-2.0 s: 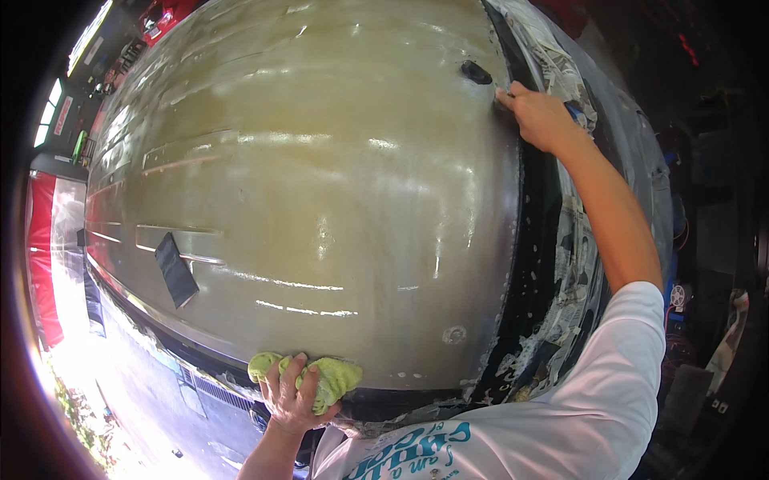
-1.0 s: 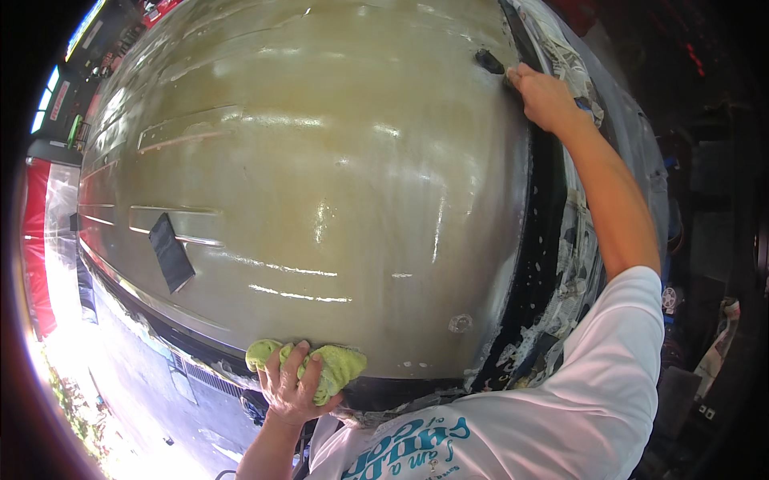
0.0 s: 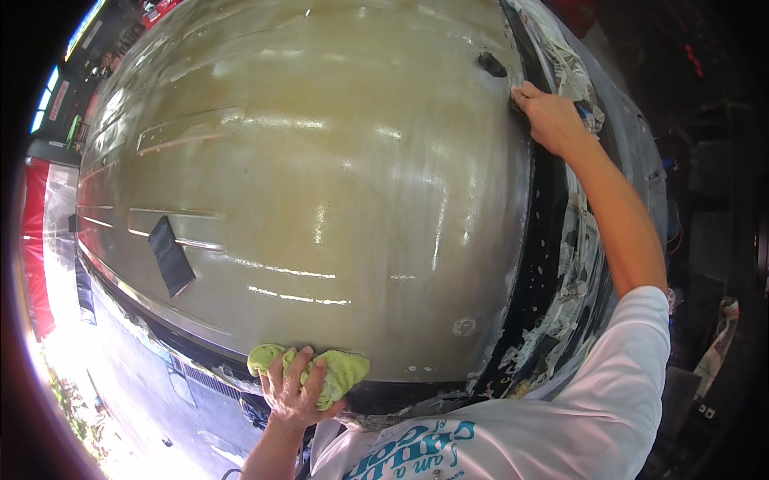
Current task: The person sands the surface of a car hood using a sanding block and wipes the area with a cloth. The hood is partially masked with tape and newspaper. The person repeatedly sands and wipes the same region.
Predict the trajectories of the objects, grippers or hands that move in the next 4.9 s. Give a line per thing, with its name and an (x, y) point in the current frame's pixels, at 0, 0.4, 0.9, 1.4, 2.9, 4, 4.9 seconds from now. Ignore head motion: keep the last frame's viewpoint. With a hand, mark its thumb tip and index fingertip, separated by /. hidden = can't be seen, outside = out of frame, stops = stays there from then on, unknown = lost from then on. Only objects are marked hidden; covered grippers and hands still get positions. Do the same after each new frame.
small dark sanding block: (517, 103) (520, 95) (527, 88) (525, 82) (522, 90) (509, 90) (512, 92)
right hand: (540, 111)/(526, 93) (539, 107)/(527, 91) (540, 102)/(532, 87) (540, 95)/(527, 78) (543, 94)/(517, 69) (523, 101)/(500, 80) (524, 97)/(506, 78)

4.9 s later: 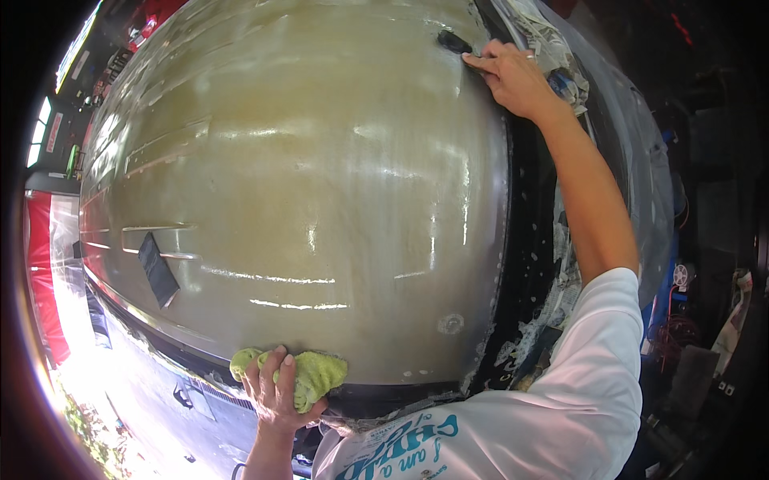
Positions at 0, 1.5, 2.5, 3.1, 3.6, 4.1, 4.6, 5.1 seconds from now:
small dark sanding block: (476, 67) (472, 65) (462, 64) (466, 69) (466, 63) (452, 63) (459, 62) (469, 68)
right hand: (490, 70)/(467, 53) (478, 64)/(456, 48) (477, 70)/(457, 53) stops

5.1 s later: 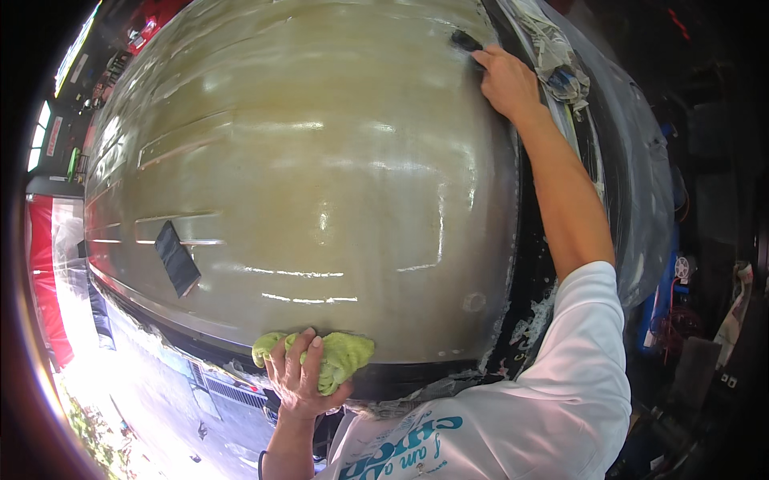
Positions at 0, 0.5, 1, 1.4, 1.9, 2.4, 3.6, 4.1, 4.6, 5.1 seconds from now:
small dark sanding block: (478, 66) (477, 62) (514, 57) (489, 127) (499, 109) (513, 85) (511, 229) (504, 79) (503, 145) (495, 313)
yellow-green cloth: (321, 356) (320, 358) (320, 353) (320, 353) (320, 352) (323, 349) (321, 342) (322, 354) (319, 347) (320, 340)
left hand: (344, 375)/(317, 339) (341, 375)/(317, 341) (340, 372)/(314, 335) (338, 371)/(312, 335) (335, 369)/(311, 332) (341, 372)/(314, 335) (340, 358)/(312, 321) (341, 373)/(315, 335) (334, 360)/(307, 324) (339, 351)/(315, 318)
right hand: (486, 69)/(469, 53) (492, 64)/(473, 50) (519, 62)/(511, 48) (500, 128)/(490, 111) (512, 119)/(497, 97) (521, 105)/(507, 84) (525, 240)/(510, 213) (514, 85)/(500, 67) (518, 152)/(505, 131) (507, 321)/(495, 299)

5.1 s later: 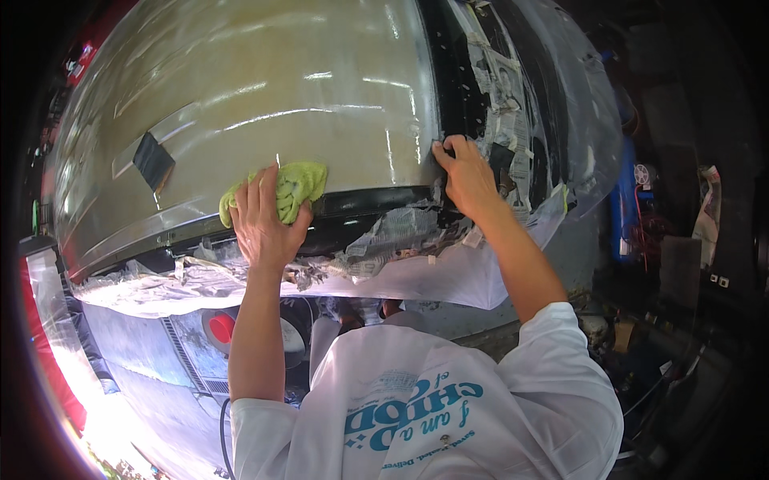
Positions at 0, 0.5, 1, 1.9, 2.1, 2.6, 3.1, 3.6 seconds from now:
small dark sanding block: (440, 160) (433, 126) (428, 54) (435, 63) (423, 28) outside (431, 92) (473, 225)
yellow-green cloth: (281, 191) (280, 194) (282, 199) (284, 201) (284, 207) (283, 206) (282, 191) (281, 186)
left hand: (300, 205)/(274, 163) (298, 211)/(271, 167) (302, 219)/(271, 177) (304, 223)/(274, 180) (307, 226)/(275, 186) (302, 228)/(271, 181) (303, 204)/(274, 162) (301, 198)/(274, 159)
right hand: (454, 166)/(436, 145) (450, 132)/(434, 110) (436, 57)/(422, 46) (445, 73)/(429, 56) (432, 31)/(419, 21) outside (438, 99)/(429, 87) (464, 232)/(460, 209)

